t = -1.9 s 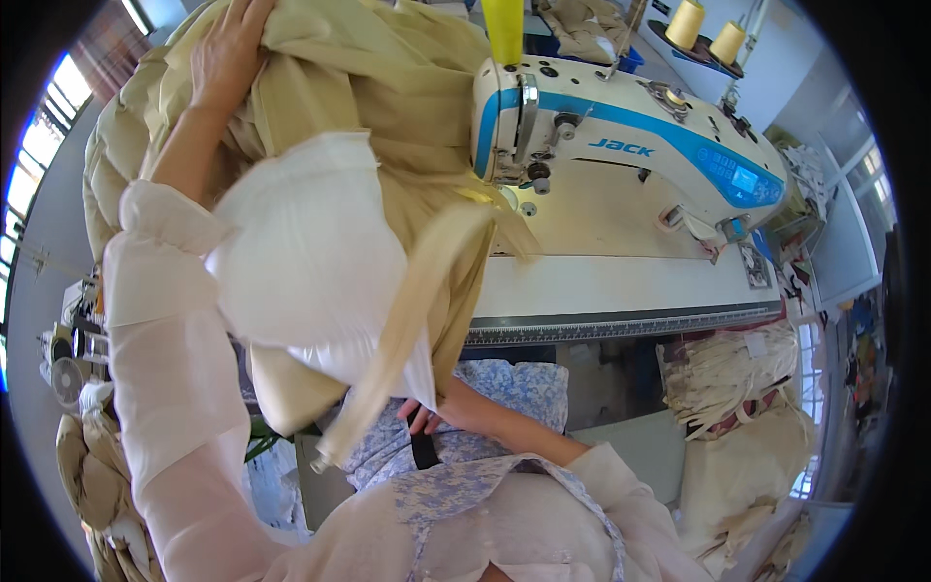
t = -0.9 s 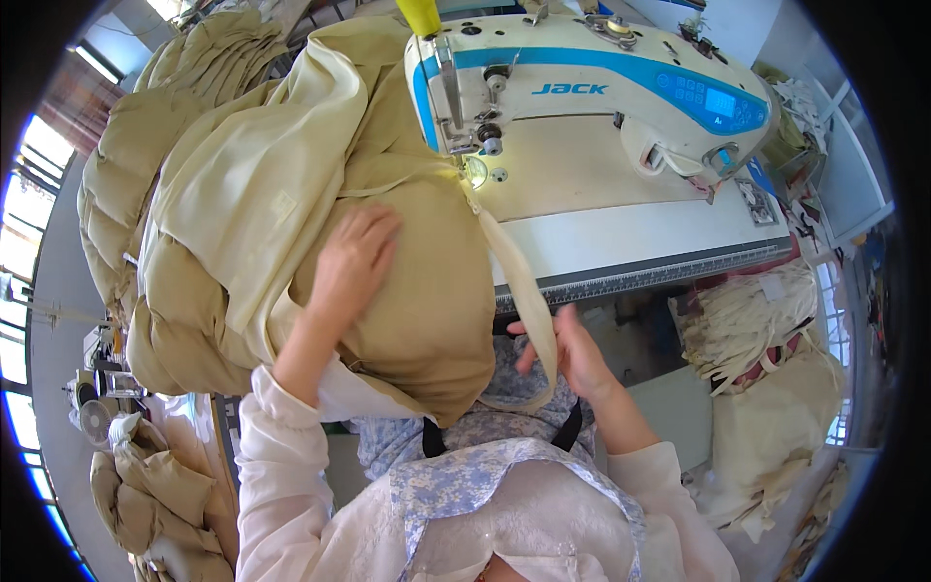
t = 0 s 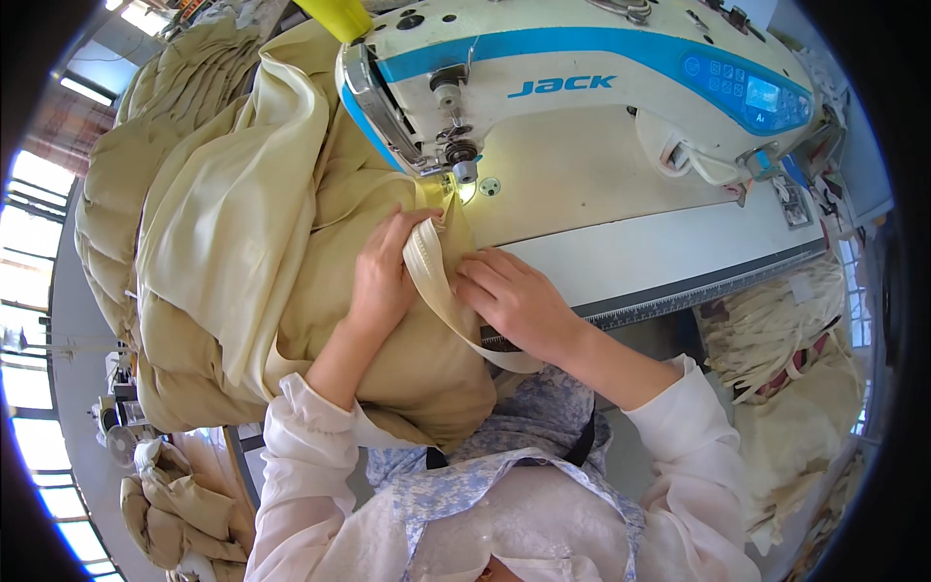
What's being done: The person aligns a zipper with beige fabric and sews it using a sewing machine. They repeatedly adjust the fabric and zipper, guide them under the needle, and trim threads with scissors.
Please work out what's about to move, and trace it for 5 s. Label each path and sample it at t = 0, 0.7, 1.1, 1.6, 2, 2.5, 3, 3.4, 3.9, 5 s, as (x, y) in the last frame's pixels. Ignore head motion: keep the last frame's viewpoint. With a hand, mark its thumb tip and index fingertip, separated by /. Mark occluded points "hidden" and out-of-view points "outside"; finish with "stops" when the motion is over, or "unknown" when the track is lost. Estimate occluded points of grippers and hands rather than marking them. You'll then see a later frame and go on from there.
beige padded jacket: (320, 255) (317, 248) (316, 244) (311, 244) (307, 248) (306, 258) (313, 264) (313, 267) (315, 263) (318, 275)
long beige zipper: (432, 284) (447, 285) (465, 285) (481, 275) (478, 279) (500, 285) (506, 283) (503, 285) (502, 278) (473, 353)
left hand: (431, 245)/(437, 215) (431, 247)/(439, 227) (448, 260)/(456, 241) (449, 258)/(459, 240) (449, 231)/(451, 214) (438, 229)/(427, 212) (445, 215)/(435, 212) (446, 201)/(437, 205) (445, 200)/(435, 199) (323, 274)/(312, 245)
right hand: (476, 307)/(461, 291) (474, 316)/(465, 308) (476, 336)/(469, 328) (472, 328)/(476, 326) (467, 293)/(460, 285) (472, 245)/(474, 211) (484, 267)/(471, 219) (478, 271)/(465, 223) (479, 274)/(470, 222) (428, 439)/(415, 396)

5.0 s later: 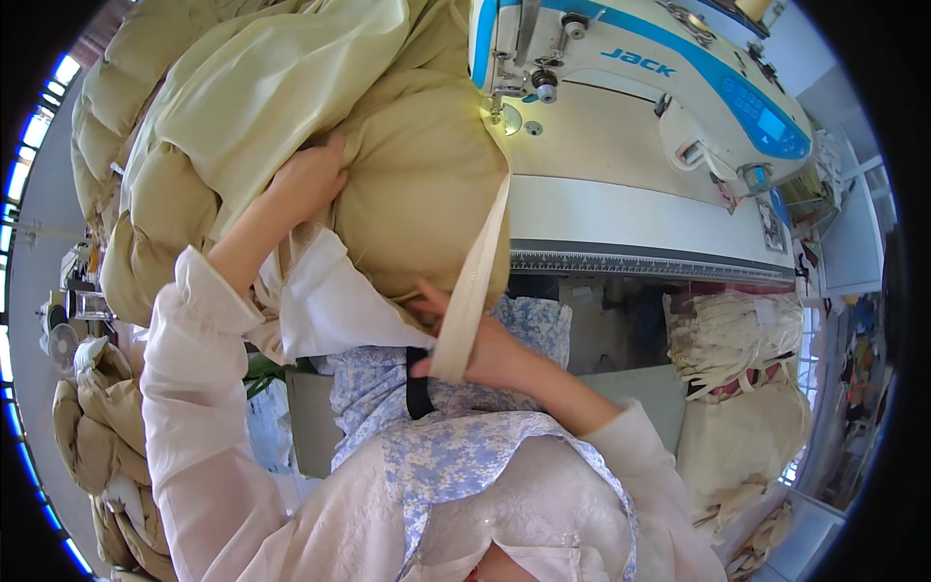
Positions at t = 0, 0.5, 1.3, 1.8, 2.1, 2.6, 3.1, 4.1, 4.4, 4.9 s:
beige padded jacket: (342, 167) (324, 157) (340, 140) (341, 129) (343, 131) (350, 122) (341, 128) (330, 138) (346, 137) (343, 138)
long beige zipper: (477, 276) (486, 243) (490, 239) (429, 221) (463, 205) (451, 205) (489, 220) (470, 228) (440, 200) (487, 218)
left hand: (338, 174)/(333, 145) (316, 169)/(318, 121) (468, 209)/(506, 181) (439, 167)/(457, 133) (474, 164)/(500, 129) (466, 187)/(485, 158) (472, 211)/(493, 188) (467, 180)/(491, 157) (459, 172)/(473, 134) (470, 197)/(487, 184)
right hand: (420, 354)/(412, 309) (428, 360)/(417, 346) (494, 284)/(495, 256) (486, 227)/(469, 186) (485, 292)/(466, 273) (492, 293)/(484, 278) (496, 298)/(484, 279) (492, 274)/(482, 258) (493, 295)/(475, 271) (490, 295)/(477, 276)

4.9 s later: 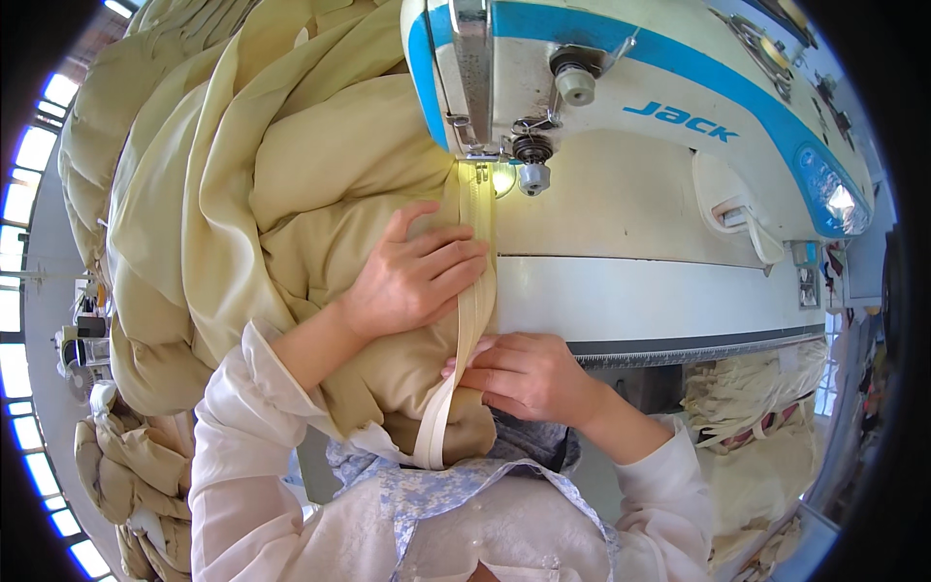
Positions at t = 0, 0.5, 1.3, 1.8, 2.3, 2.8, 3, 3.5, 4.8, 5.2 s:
beige padded jacket: (298, 218) (292, 208) (295, 220) (288, 232) (301, 226) (298, 220) (296, 219) (297, 209) (285, 268) (303, 211)
long beige zipper: (473, 306) (460, 298) (441, 363) (458, 358) (466, 345) (485, 330) (485, 327) (474, 294) (503, 318) (503, 318)
left hand: (454, 276)/(474, 263) (467, 220)/(485, 199) (250, 152)/(274, 102) (445, 297)/(478, 281) (447, 286)/(471, 260) (454, 284)/(473, 276) (464, 286)/(471, 280) (464, 239)/(470, 230) (382, 433)/(376, 423) (419, 11)/outside
right hand: (474, 393)/(458, 377) (478, 320)/(467, 302) (393, 444)/(394, 430) (433, 455)/(404, 441) (478, 387)/(462, 375) (480, 398)/(477, 393) (478, 400)/(475, 394) (473, 359)/(469, 348) (446, 455)/(422, 439) (435, 435)/(419, 421)

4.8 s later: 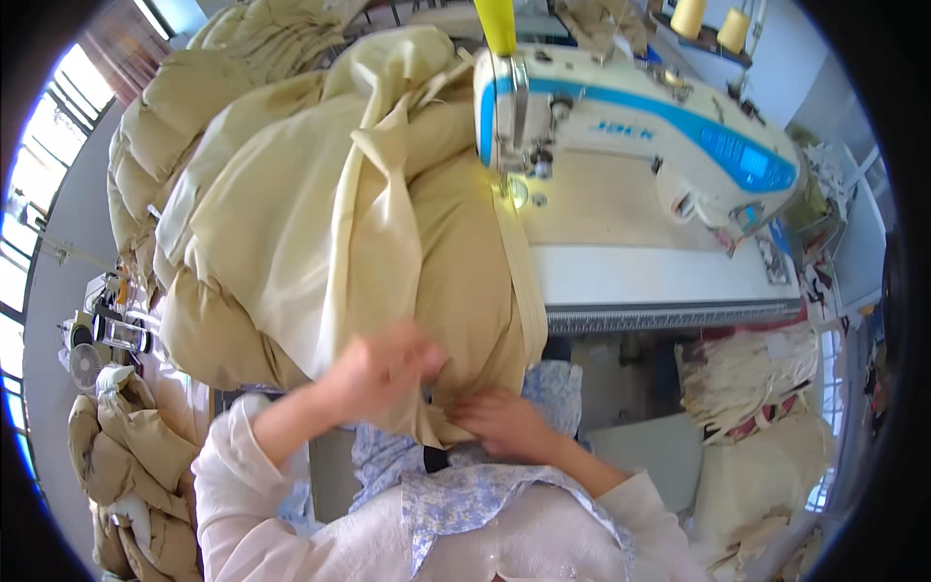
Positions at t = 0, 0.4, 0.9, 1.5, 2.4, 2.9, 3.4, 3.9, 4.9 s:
beige padded jacket: (356, 240) (368, 207) (338, 162) (349, 272) (360, 235) (362, 232) (362, 255) (356, 257) (378, 212)
long beige zipper: (522, 276) (522, 276) (522, 276) (522, 276) (522, 276) (518, 293) (509, 294) (509, 299) (512, 262)
left hand: (433, 366)/(426, 363) (460, 70)/(414, 30) (106, 110)/(119, 83) (281, 306)/(243, 267) (263, 225)/(261, 181) (494, 329)/(528, 310) (465, 360)/(506, 351) (467, 367)/(506, 357) (498, 254)/(505, 234)
right hand: (475, 428)/(452, 413) (461, 420)/(447, 406) (476, 390)/(475, 382) (515, 407)/(491, 391) (442, 404)/(444, 392) (518, 366)/(503, 362) (470, 406)/(457, 398) (512, 389)/(517, 357) (515, 339)/(509, 328)

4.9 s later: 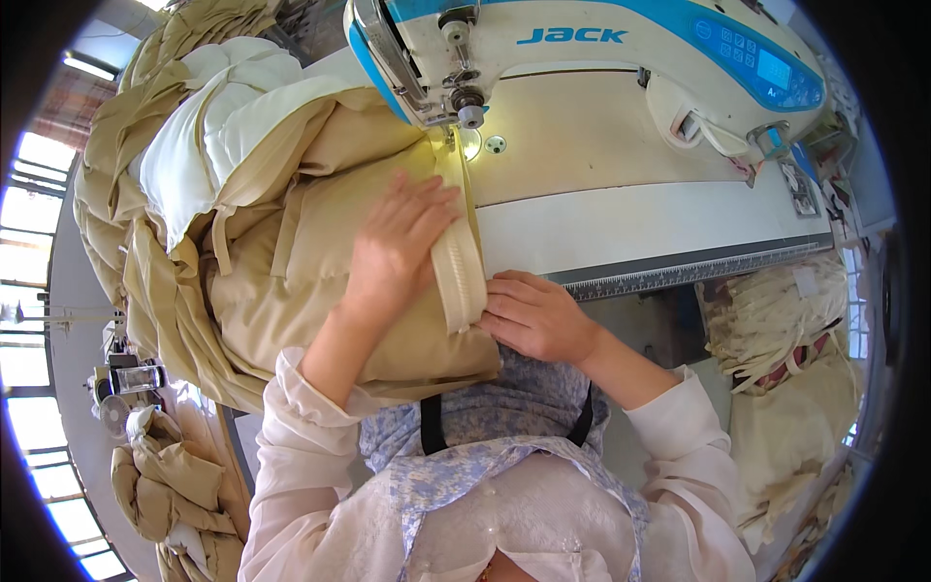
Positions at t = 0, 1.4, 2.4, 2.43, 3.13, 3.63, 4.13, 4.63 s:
long beige zipper: (458, 247) (459, 225) (451, 225) (451, 224) (444, 193) stops
left hand: (448, 236)/(450, 211) (446, 198)/(453, 182) (446, 234)/(460, 213) (445, 231)/(459, 210) (450, 269)/(457, 234) (438, 270)/(462, 243) (445, 277)/(462, 250) (443, 274)/(463, 252)
right hand: (490, 327)/(479, 317) (481, 272)/(478, 264) (494, 346)/(455, 326) (492, 342)/(454, 322) (485, 345)/(467, 331) (486, 344)/(471, 328) (480, 337)/(467, 323) (485, 335)/(472, 324)

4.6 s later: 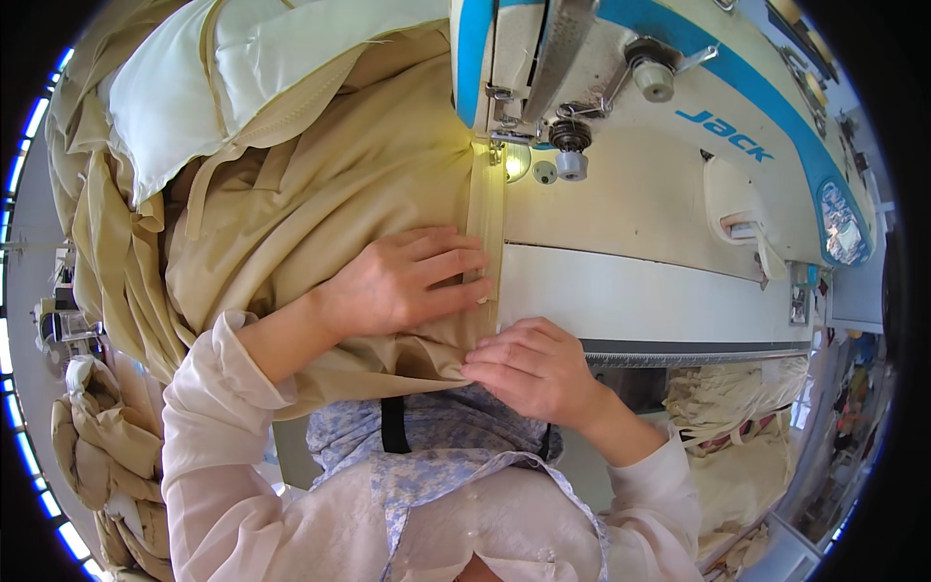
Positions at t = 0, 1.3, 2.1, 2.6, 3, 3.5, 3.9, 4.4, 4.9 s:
beige padded jacket: (291, 196) (287, 176) (284, 162) (284, 169) (258, 187) (255, 230) (259, 189) (290, 192) (286, 195)
long beige zipper: (486, 218) (493, 183) (492, 165) (492, 183) (492, 199) (492, 218) (474, 224) (446, 233) (433, 249)
left hand: (449, 301)/(479, 285) (457, 207)/(486, 194) (469, 174)/(483, 158) (471, 160)/(480, 138) (438, 131)/(443, 116) (317, 124)/(301, 105) (417, 47)/outside (412, 101)/(424, 73) (405, 174)/(419, 138)
right hand: (481, 379)/(473, 368) (496, 293)/(485, 282) (498, 248)/(491, 241) (499, 233)/(490, 225) (501, 226)/(495, 219) (449, 393)/(427, 367) (454, 368)/(417, 341) (440, 377)/(411, 353) (768, 271)/(769, 278)

